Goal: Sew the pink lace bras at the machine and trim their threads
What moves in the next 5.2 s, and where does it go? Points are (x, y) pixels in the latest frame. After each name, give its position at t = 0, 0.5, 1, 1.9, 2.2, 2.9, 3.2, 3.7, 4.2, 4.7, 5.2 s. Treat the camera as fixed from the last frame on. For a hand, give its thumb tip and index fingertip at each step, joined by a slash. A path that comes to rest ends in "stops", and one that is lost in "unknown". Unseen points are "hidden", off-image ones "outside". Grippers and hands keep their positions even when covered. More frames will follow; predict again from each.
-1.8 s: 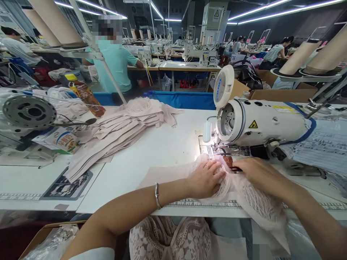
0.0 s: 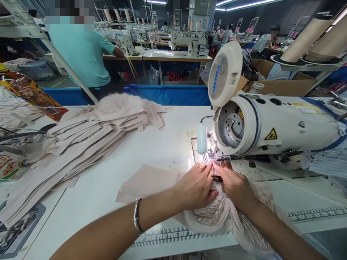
pink lace bra: (228, 207) (225, 206) (227, 205) (226, 203) (219, 194) (217, 192) (217, 190) (218, 186) (218, 183) stops
black thread snips: (217, 178) (217, 177) (217, 177) (219, 174) (215, 170) (234, 190) (227, 182) (226, 177) (226, 176) (228, 174) (236, 186)
left hand: (219, 192)/(213, 171) (218, 192)/(213, 170) (218, 190)/(213, 166) (209, 188)/(216, 179) (204, 176)/(211, 177) (213, 182)/(208, 185) (217, 186)/(211, 183) (216, 185)/(209, 178) (213, 183)/(211, 172) (216, 188)/(212, 172) (218, 190)/(209, 175)
right hand: (225, 173)/(213, 165) (224, 174)/(212, 165) (221, 172)/(211, 163) (224, 172)/(212, 164) (221, 168)/(214, 169) (232, 181)/(231, 184) (234, 181)/(214, 165) (232, 176)/(214, 163) (230, 173)/(213, 165) (232, 170)/(217, 165) (241, 177)/(220, 174)

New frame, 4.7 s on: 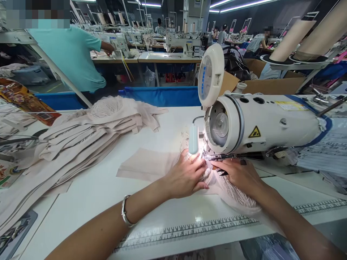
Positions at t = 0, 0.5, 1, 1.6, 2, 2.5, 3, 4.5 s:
pink lace bra: (213, 179) (212, 180) (212, 175) (209, 170) (206, 166) (207, 166) (206, 166) (204, 170)
black thread snips: (222, 173) (230, 184) (223, 174) (223, 169) (224, 172) (220, 163) (220, 170) (225, 176)
left hand: (210, 188)/(206, 172) (212, 189)/(204, 175) (211, 184)/(205, 168) (200, 174)/(204, 172) (195, 165)/(199, 168) (202, 167)/(200, 170) (208, 181)/(208, 165) (208, 178)/(209, 179)
right hand: (227, 168)/(212, 165) (235, 175)/(215, 173) (228, 169)/(209, 166) (231, 169)/(213, 161) (230, 172)/(211, 164) (217, 165)/(221, 164) (225, 167)/(216, 162) (226, 170)/(215, 172)

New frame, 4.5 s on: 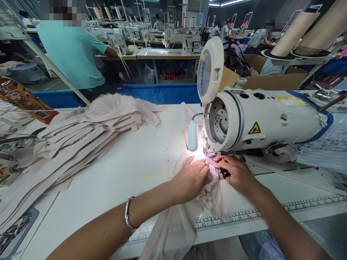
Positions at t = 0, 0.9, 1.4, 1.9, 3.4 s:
pink lace bra: (204, 168) (194, 164) (188, 158) (184, 154) (180, 150)
left hand: (207, 175)/(208, 176) (198, 166)/(198, 174) (205, 172)/(204, 170) (203, 167)/(201, 169) (194, 167)/(206, 164)

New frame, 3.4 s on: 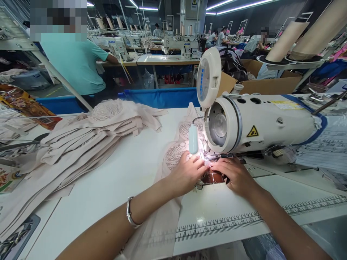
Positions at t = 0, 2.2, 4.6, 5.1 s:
pink lace bra: (181, 153) (180, 136) stops
pink lace bra: (108, 110) (46, 128) (189, 180) (186, 187)
left hand: (196, 170)/(207, 167) (9, 121)/(35, 116) (193, 196)/(192, 191) (173, 185)/(181, 185)

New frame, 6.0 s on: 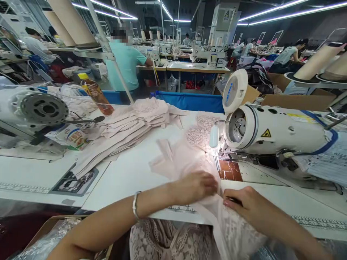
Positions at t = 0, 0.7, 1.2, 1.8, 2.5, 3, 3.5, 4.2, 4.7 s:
pink lace bra: (214, 202) (230, 197) (229, 204) (231, 202) (231, 201) (232, 200) (227, 193) (223, 188) (224, 187)
black thread snips: (234, 201) (230, 169) (226, 169) (224, 173) (223, 172) (227, 173) (221, 166) (241, 180) (234, 180)
left hand: (207, 177)/(211, 171) (222, 178)/(220, 166) (225, 183)/(220, 170) (222, 182)/(223, 168) (223, 181)/(220, 164) (218, 184)/(222, 177) unknown
right hand: (225, 200)/(234, 211) (226, 166)/(228, 171) (228, 168)/(224, 168) (228, 170)/(220, 164) (229, 171)/(220, 162) (231, 172)/(221, 162) (231, 166)/(221, 163) (239, 177)/(233, 171) (237, 179)/(223, 166)

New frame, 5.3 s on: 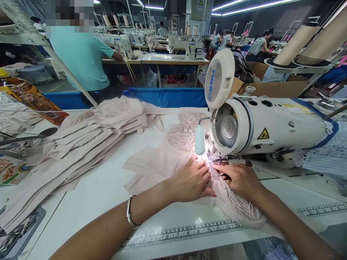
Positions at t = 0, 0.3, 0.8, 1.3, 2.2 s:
pink lace bra: (217, 189) (216, 188) (217, 185) (217, 186) (216, 179)
black thread snips: (226, 177) (227, 176) (226, 174) (234, 180) (228, 176)
left hand: (218, 195)/(207, 180) (217, 192)/(207, 178) (216, 190)/(209, 174) (217, 190)/(207, 177) (214, 182)/(210, 167)
right hand: (228, 174)/(212, 165) (225, 173)/(212, 166) (228, 171)/(212, 167) (231, 178)/(226, 170) (236, 171)/(215, 167)

